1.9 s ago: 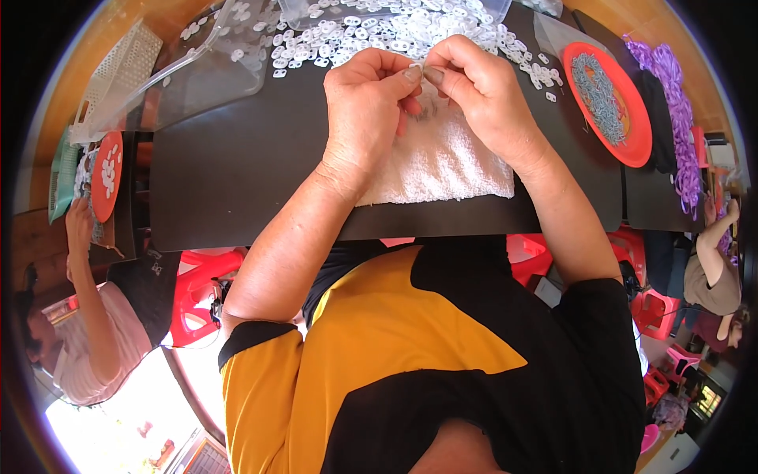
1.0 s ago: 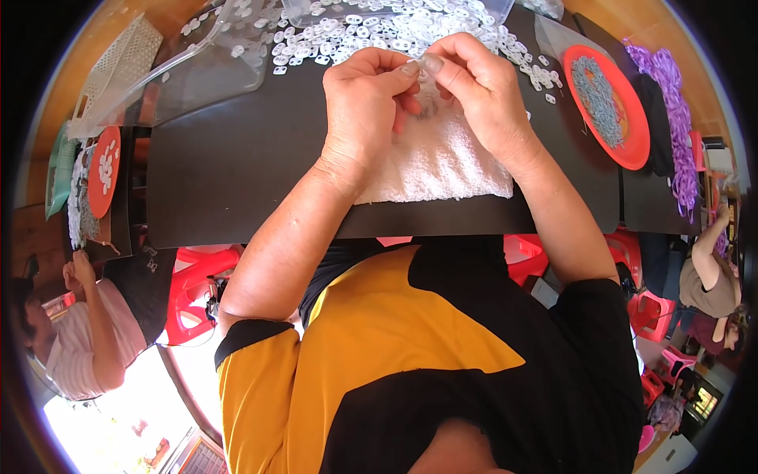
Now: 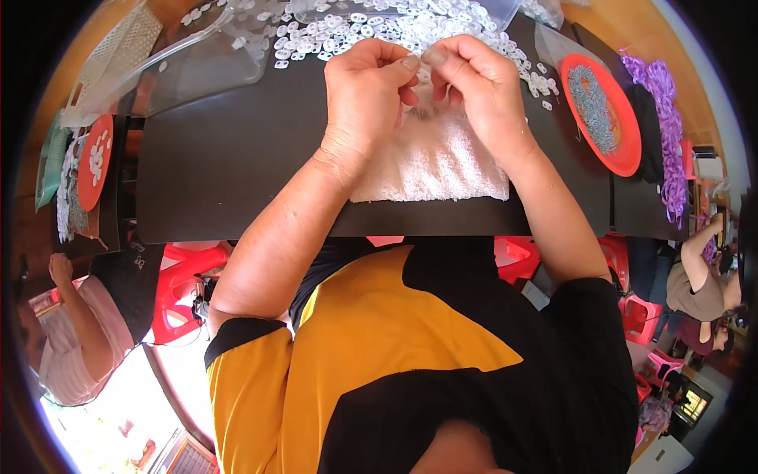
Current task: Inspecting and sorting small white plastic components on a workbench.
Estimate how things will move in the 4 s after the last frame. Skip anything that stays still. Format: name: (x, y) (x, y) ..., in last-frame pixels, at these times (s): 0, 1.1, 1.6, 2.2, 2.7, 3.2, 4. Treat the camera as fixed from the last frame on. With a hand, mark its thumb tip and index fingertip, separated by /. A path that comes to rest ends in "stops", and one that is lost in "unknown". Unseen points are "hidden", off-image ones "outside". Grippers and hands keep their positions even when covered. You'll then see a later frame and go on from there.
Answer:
small white plastic buckle piece: (419, 58) (414, 54) (415, 58) (440, 71) (437, 69) (441, 76) (443, 93)
left hand: (413, 59)/(410, 65) (407, 54)/(407, 56) (408, 59)/(409, 61) (449, 85)/(447, 58) (440, 88)/(439, 52) (452, 96)/(442, 63) (463, 113)/(444, 77)
right hand: (434, 56)/(431, 62) (445, 45)/(435, 51) (431, 56)/(423, 62) (457, 60)/(450, 81) (448, 69)/(448, 87) (458, 68)/(450, 88) (450, 82)/(454, 106)

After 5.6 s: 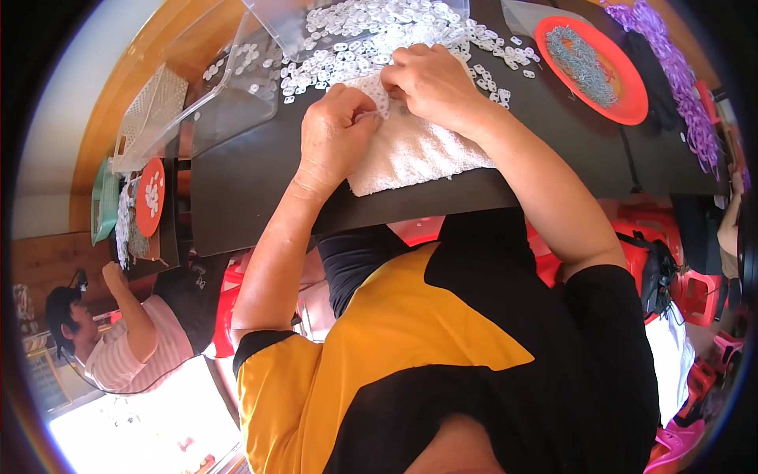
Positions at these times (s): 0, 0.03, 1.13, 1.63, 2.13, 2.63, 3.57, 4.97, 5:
small white plastic buckle piece: hidden hidden (393, 53) (385, 65) (385, 70) (391, 71) (390, 74) (390, 79) (390, 81)
left hand: (373, 117)/(370, 108) (373, 115)/(369, 106) (384, 54)/(394, 58) (373, 63)/(380, 65) (380, 69)/(384, 70) (387, 71)/(390, 69) (391, 76)/(391, 74) (388, 82)/(389, 83) (387, 82)/(389, 84)
right hand: (402, 91)/(395, 91) (401, 90)/(394, 89) (398, 61)/(397, 63) (433, 86)/(416, 91) (426, 78)/(421, 75) (402, 69)/(396, 63) unknown

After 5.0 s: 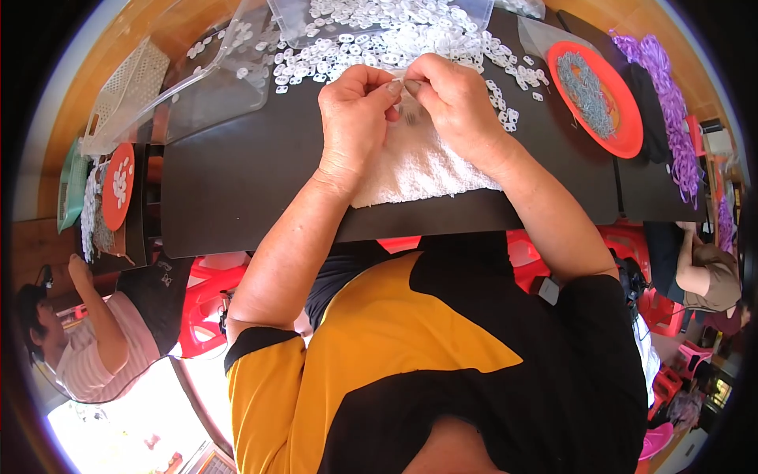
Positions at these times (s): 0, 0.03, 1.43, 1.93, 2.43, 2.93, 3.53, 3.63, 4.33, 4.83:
small white plastic buckle piece: (399, 82) (399, 83) (365, 58) (382, 65) (394, 72) (399, 73) (417, 84) (419, 83) (413, 93) hidden
left hand: (396, 84)/(397, 85) (396, 84)/(396, 86) (361, 61)/(365, 65) (380, 67)/(377, 67) (390, 72)/(391, 73) (398, 75)/(397, 76) (430, 97)/(421, 73) (429, 96)/(418, 71) (429, 102)/(411, 81) (188, 6)/(176, 3)
right hand: (416, 84)/(414, 80) (416, 86)/(412, 81) (450, 77)/(442, 73) (438, 90)/(436, 83) (419, 65)/(419, 62) (414, 70)/(410, 65) (430, 65)/(417, 58) (432, 62)/(423, 65) (422, 83)/(427, 107) (446, 74)/(441, 72)

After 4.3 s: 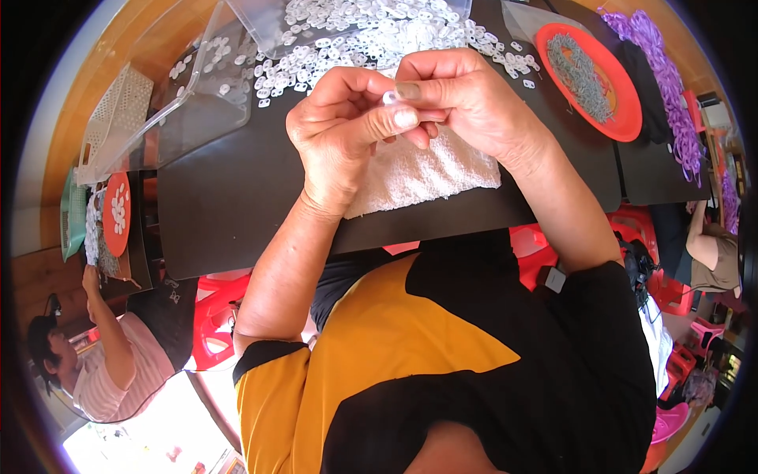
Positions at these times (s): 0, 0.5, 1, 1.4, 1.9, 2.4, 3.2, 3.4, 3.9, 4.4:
small white plastic buckle piece: hidden hidden hidden (393, 90) (392, 59) (391, 64) (390, 72) stops
left hand: (409, 106)/(390, 85) (149, 42)/(138, 40) (355, 92)/(351, 86) (388, 90)/(390, 98) (378, 67)/(377, 76) (385, 72)/(379, 71) (380, 75)/(384, 81) stops
right hand: (400, 87)/(409, 111) (429, 71)/(423, 70) (414, 96)/(413, 95) (413, 85)/(413, 78) (412, 61)/(410, 56) (410, 55)/(409, 55) (402, 66)/(398, 69) (402, 71)/(400, 69) (404, 71)/(403, 66) (408, 72)/(407, 66)

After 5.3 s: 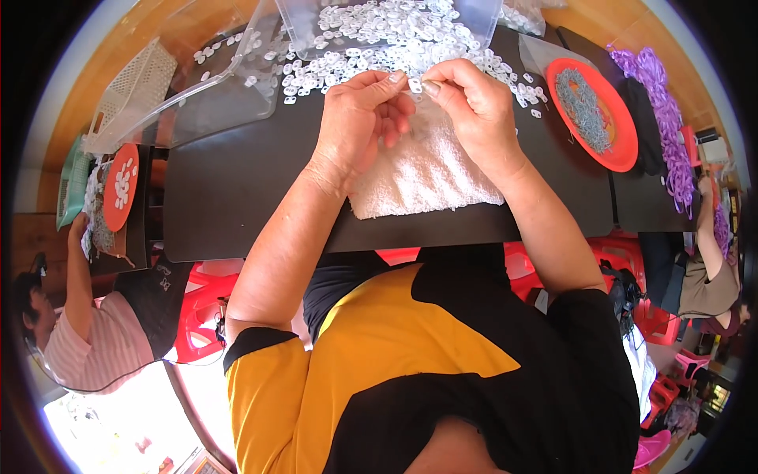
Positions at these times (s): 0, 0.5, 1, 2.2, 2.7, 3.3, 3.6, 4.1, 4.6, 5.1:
small white plastic buckle piece: hidden hidden hidden (421, 89) (413, 84) (407, 83) (403, 84) (409, 87) (402, 89) (405, 93)
left hand: (398, 73)/(407, 91) (405, 86)/(412, 87) (412, 114)/(411, 108) (424, 96)/(421, 97) (411, 87)/(411, 83) (407, 86)/(413, 78) (401, 87)/(403, 82) (406, 89)/(406, 84) (403, 92)/(401, 88) (406, 95)/(404, 91)
right hand: (438, 87)/(432, 81) (439, 85)/(434, 80) (437, 80)/(433, 74) (438, 83)/(438, 77) (426, 84)/(425, 83) (420, 86)/(419, 88) (422, 88)/(421, 87) (425, 92)/(425, 86) (421, 96)/(416, 92) (430, 100)/(419, 91)

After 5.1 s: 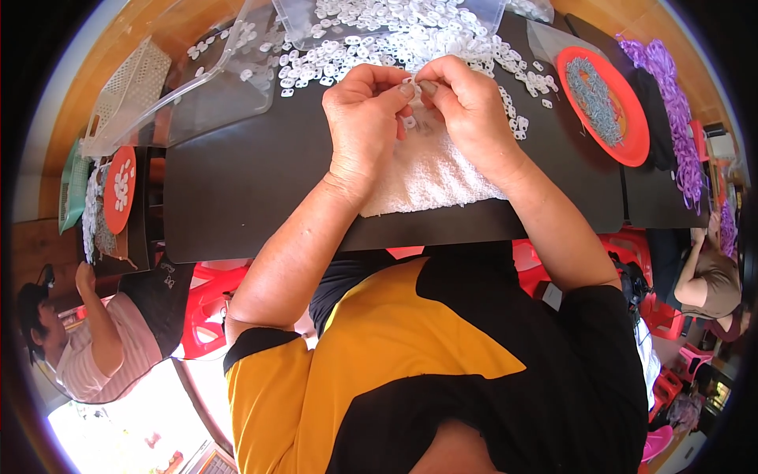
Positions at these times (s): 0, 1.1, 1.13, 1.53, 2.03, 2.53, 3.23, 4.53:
small white plastic buckle piece: (410, 82) (407, 89) (408, 91) (408, 84) (410, 86) (410, 93) (385, 62) (404, 69)
left hand: (411, 85)/(408, 80) (409, 91)/(406, 90) (409, 91)/(406, 90) (409, 86)/(408, 82) (408, 90)/(407, 91) (408, 96)/(404, 101) (378, 57)/(381, 61) (405, 70)/(404, 71)
right hand: (436, 90)/(424, 80) (430, 95)/(421, 89) (429, 95)/(421, 89) (429, 91)/(422, 85) (426, 91)/(424, 86) (427, 96)/(422, 92) (427, 89)/(419, 82) (442, 109)/(442, 102)

